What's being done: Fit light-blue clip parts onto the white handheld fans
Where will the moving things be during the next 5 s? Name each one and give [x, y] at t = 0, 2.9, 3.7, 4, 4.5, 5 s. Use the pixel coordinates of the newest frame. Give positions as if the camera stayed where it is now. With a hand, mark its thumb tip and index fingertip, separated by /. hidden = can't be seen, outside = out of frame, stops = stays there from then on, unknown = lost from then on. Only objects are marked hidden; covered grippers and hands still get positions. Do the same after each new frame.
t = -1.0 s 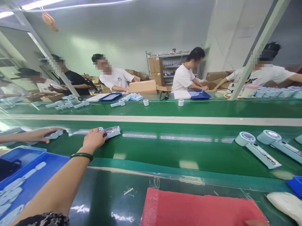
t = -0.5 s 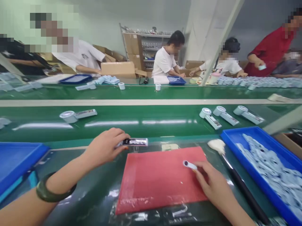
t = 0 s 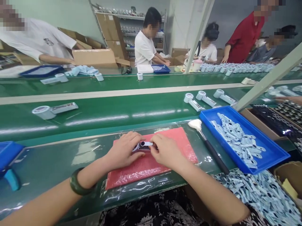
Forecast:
white handheld fan: [141, 148] [147, 103] stops
white handheld fan: [54, 110] [86, 109] [151, 150] [144, 149] [147, 157] [148, 159]
light-blue clip part: hidden [184, 130] [161, 141] [150, 149] [152, 157] [152, 158]
left hand: [144, 151]/[145, 143] [88, 111]/[89, 111] [150, 154]/[150, 144] [148, 150]/[150, 149] [148, 159]/[150, 156] [149, 161]/[151, 157]
right hand: [152, 146]/[151, 146] [188, 130]/[184, 129] [164, 144]/[162, 143] [153, 151]/[153, 150] [152, 160]/[150, 149] [152, 162]/[148, 153]

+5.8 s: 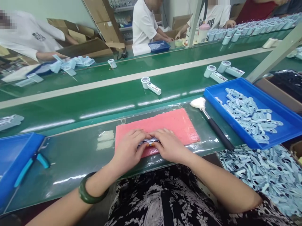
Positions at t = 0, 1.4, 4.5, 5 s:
white handheld fan: [145, 142] [127, 94] [155, 85] [155, 85]
white handheld fan: hidden hidden [93, 106] [148, 127]
left hand: [147, 140]/[152, 139] [123, 89]/[127, 88] [87, 111]/[93, 103] [146, 130]/[149, 125]
right hand: [153, 142]/[149, 138] [156, 118]/[151, 115] unknown

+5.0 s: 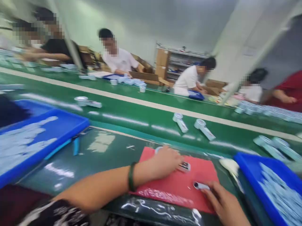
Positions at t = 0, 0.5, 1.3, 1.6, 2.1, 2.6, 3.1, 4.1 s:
white handheld fan: [180, 164] [169, 158] [172, 157] [173, 166] [173, 168] [170, 159] [169, 157] [176, 169]
light-blue clip part: [201, 186] [176, 157] [177, 158] [178, 166] [176, 168] [175, 159] [174, 157] [178, 169]
left hand: [177, 167]/[181, 162] [173, 163]/[174, 156] [174, 157]/[175, 157] [175, 168]/[174, 165] [176, 172]/[176, 167] [173, 162]/[174, 157] [175, 158]/[174, 155] [175, 174]/[178, 168]
right hand: [205, 190]/[201, 188] [178, 157]/[177, 157] [178, 158]/[177, 158] [176, 171]/[174, 159] [175, 172]/[173, 162] [177, 160]/[174, 155] [178, 157]/[176, 157] [176, 174]/[174, 162]

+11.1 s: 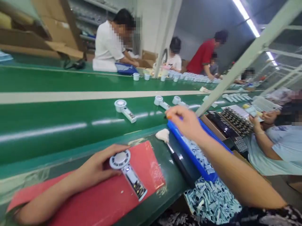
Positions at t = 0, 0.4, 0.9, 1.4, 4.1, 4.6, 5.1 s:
white handheld fan: [128, 173] [126, 177] [126, 176] [127, 176] [128, 113] stops
light-blue clip part: hidden hidden hidden hidden [170, 140] [172, 132] [149, 165]
right hand: [171, 112]/[171, 115] [131, 164]/[130, 169] [130, 165]/[130, 172] [129, 167]/[131, 174] [172, 144]/[171, 141] [175, 136]/[174, 133] [158, 166]/[149, 160]

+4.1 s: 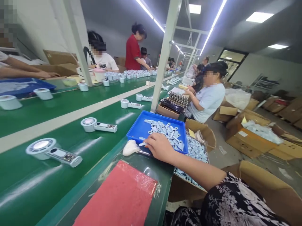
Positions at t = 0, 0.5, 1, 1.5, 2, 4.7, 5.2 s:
white handheld fan: hidden hidden outside outside outside [7, 169] [7, 169]
light-blue clip part: [143, 144] [141, 135] [135, 182] outside outside hidden hidden
light-blue clip part: hidden hidden hidden hidden hidden [141, 123] [117, 189]
right hand: [146, 145]/[144, 143] [145, 136]/[143, 135] [143, 175]/[131, 178] outside outside [142, 124]/[140, 121] [119, 193]/[115, 189]

